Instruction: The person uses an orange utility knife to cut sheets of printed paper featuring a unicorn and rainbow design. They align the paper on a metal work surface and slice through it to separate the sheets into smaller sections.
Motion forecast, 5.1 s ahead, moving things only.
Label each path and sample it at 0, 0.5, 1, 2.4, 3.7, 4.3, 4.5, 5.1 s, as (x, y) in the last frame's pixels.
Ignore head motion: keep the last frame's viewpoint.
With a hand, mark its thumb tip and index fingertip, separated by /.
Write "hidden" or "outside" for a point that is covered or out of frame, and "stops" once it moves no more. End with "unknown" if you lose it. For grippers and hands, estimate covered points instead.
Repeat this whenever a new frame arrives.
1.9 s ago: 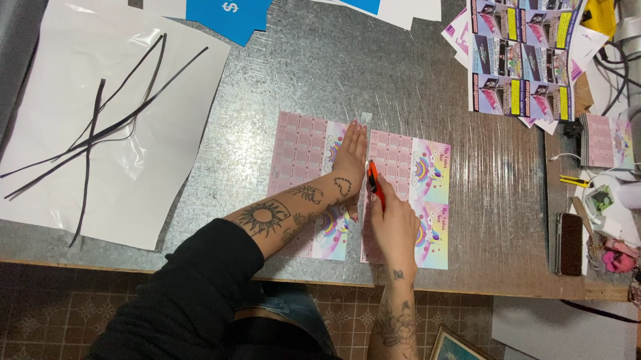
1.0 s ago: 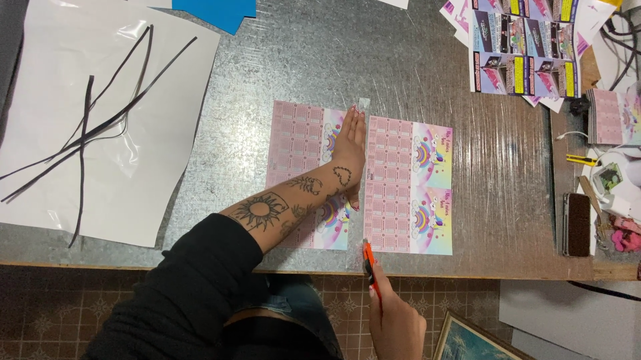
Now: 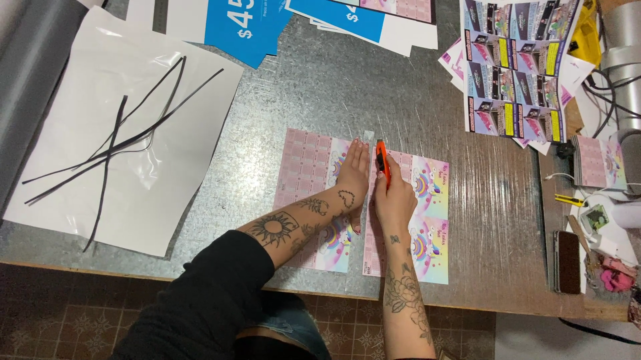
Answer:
orange utility knife: (383, 164) (381, 164) (374, 215) (387, 299) (582, 290) (537, 232) (505, 254) (374, 293)
metal ruler: (365, 205) (364, 202) (361, 208) (344, 186) (337, 203) (339, 198) (331, 226) (236, 191)
double unicorn calendar sheet: (409, 217) (409, 217) (409, 217) (409, 217) (484, 215) (451, 224) (454, 225) (457, 231)
left hand: (351, 196)/(369, 159) (359, 192)/(370, 159) (350, 177)/(365, 151) (335, 242)/(355, 179) (441, 280)/(463, 286) (314, 289)/(343, 256) (303, 287)/(330, 277) (349, 236)/(374, 235)
right hand: (383, 177)/(386, 158) (382, 175)/(383, 159) (379, 232)/(378, 212) (388, 324)/(392, 295) (524, 274)/(548, 279) (509, 241)/(519, 241) (492, 256)/(506, 252) (375, 309)/(384, 290)

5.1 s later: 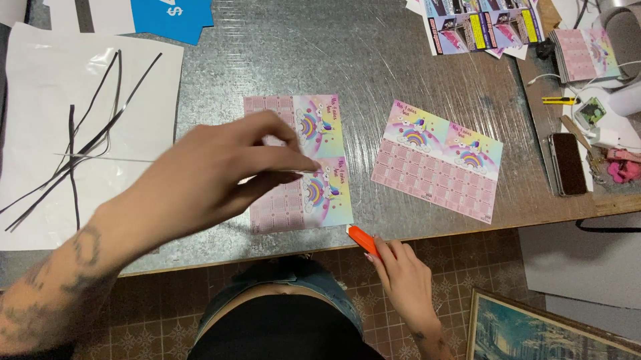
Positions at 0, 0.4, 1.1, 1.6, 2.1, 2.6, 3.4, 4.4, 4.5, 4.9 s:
orange utility knife: (367, 243) (363, 241) (439, 277) (421, 271) (412, 252) (323, 279) (303, 277) stops
metal ruler: (160, 159) (339, 143) (294, 41) (276, 87) (290, 164) (281, 168) stops
unicorn calendar card: (293, 123) (293, 123) (250, 168) (254, 176) stops
unicorn calendar card: (299, 195) (299, 195) (344, 184) (324, 164) stops
left hand: (290, 178)/(316, 171) (324, 187)/(350, 184) (357, 143)/(358, 132) (330, 119)/(323, 103) (307, 262)/(309, 223) (275, 196)/(283, 134) (285, 199)/(287, 136) (286, 193)/(280, 128) stops
right hand: (370, 258)/(376, 238) (367, 256)/(377, 237) (409, 267)/(420, 284) (392, 267)/(403, 283) (389, 248)/(400, 261) (308, 283)/(294, 259) (292, 272)/(288, 245) stops

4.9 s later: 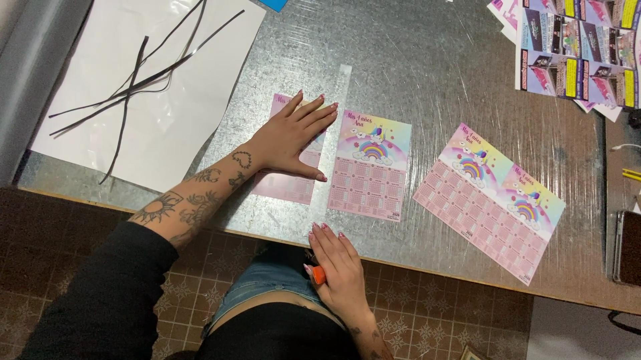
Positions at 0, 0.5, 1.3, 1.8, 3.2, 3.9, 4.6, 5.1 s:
orange utility knife: (317, 273) (318, 271) (319, 271) (372, 244) (346, 122) (329, 226) (348, 124) (348, 126)
left hand: (323, 182)/(338, 114) (323, 184)/(339, 113) (320, 199)/(338, 111) (321, 199)/(339, 114) (325, 180)/(342, 116) (318, 203)/(339, 126) (321, 180)/(341, 117) (323, 169)/(338, 115)
right hand: (307, 265)/(309, 235) (307, 264)/(310, 234) (309, 264)/(311, 236) (349, 243)/(344, 241) (344, 143)/(350, 123) (326, 253)/(338, 225) (350, 151)/(356, 123) (348, 144)/(353, 123)

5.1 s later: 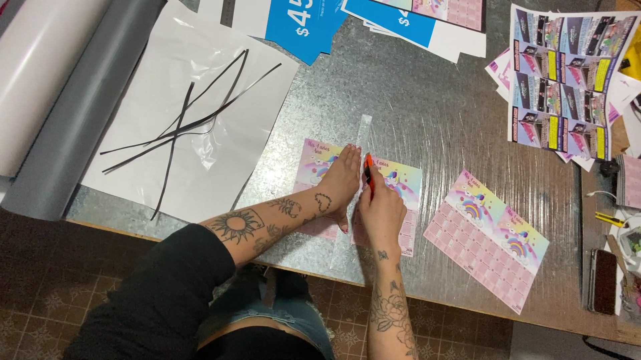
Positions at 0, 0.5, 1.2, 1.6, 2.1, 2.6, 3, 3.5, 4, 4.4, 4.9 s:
orange utility knife: (369, 173) (361, 198) (361, 286) (374, 168) (366, 170) (357, 215) (353, 272) (379, 197) (371, 170) (367, 173) (364, 192)
left hand: (344, 209)/(359, 162) (341, 233)/(358, 166) (339, 242)/(358, 171) (341, 235)/(359, 164) (342, 201)/(360, 161) (340, 235)/(359, 164) (357, 240)/(366, 161) (341, 237)/(359, 166) (340, 227)/(360, 163) (348, 208)/(360, 162) (341, 228)/(358, 166)
right hand: (368, 189)/(372, 169) (362, 220)/(364, 197) (362, 308)/(372, 279) (371, 187)/(381, 165) (367, 190)/(370, 170) (358, 237)/(362, 211) (353, 299)/(360, 269) (378, 215)/(385, 195) (371, 187)/(374, 168) (365, 189)/(369, 170) (364, 210)/(368, 190)

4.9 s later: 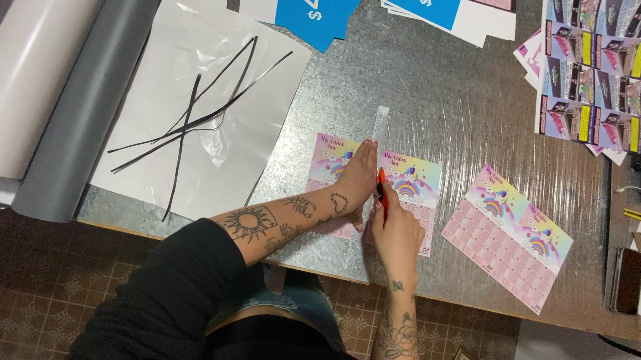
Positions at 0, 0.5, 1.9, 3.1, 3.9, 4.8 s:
orange utility knife: (382, 190) (373, 227) (389, 164) (370, 249) (370, 280) (377, 261)
metal ruler: (370, 191) (369, 191) (370, 191) (368, 193) (322, 198) (252, 168)
left hand: (356, 226)/(374, 161) (357, 215)/(374, 164) (358, 208)/(377, 160) (349, 236)/(378, 160) (323, 255)/(348, 184) (291, 186)/(316, 197)
right hand: (382, 210)/(385, 188) (374, 249)/(379, 222) (389, 183)/(395, 162) (370, 269)/(377, 241) (377, 308)/(380, 280) (378, 285)/(384, 262)

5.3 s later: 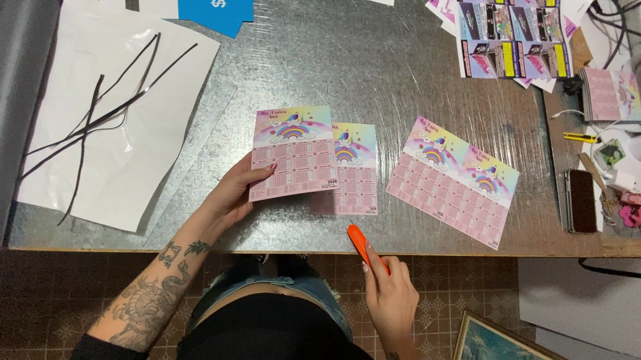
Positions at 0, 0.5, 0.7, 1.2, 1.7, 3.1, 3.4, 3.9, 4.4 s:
orange utility knife: (363, 248) (371, 238) (374, 234) (412, 215) (417, 215) (417, 215) (417, 215) (406, 217) (499, 243)
unicorn calendar card: (293, 152) (325, 159) (333, 154) (344, 158) (350, 181) (611, 91) (632, 89) stops
unicorn calendar card: (354, 170) (350, 190) (352, 185) (345, 172) (344, 186) (607, 95) (632, 91) stops
left hand: (274, 172)/(280, 152) (304, 173)/(311, 161) (317, 167)/(322, 159) (334, 182)/(320, 136) (325, 179)/(340, 165) (290, 174)/(298, 182) (401, 232)/(408, 197) (388, 174)/(389, 146) (410, 186)/(414, 160)
right hand: (367, 267)/(368, 245) (375, 257)/(377, 238) (380, 252)/(381, 233) (414, 230)/(422, 211) (372, 195)/(376, 187) (605, 108)/(601, 111) (612, 161)/(621, 164) (412, 242)/(416, 218) (500, 260)/(493, 249)

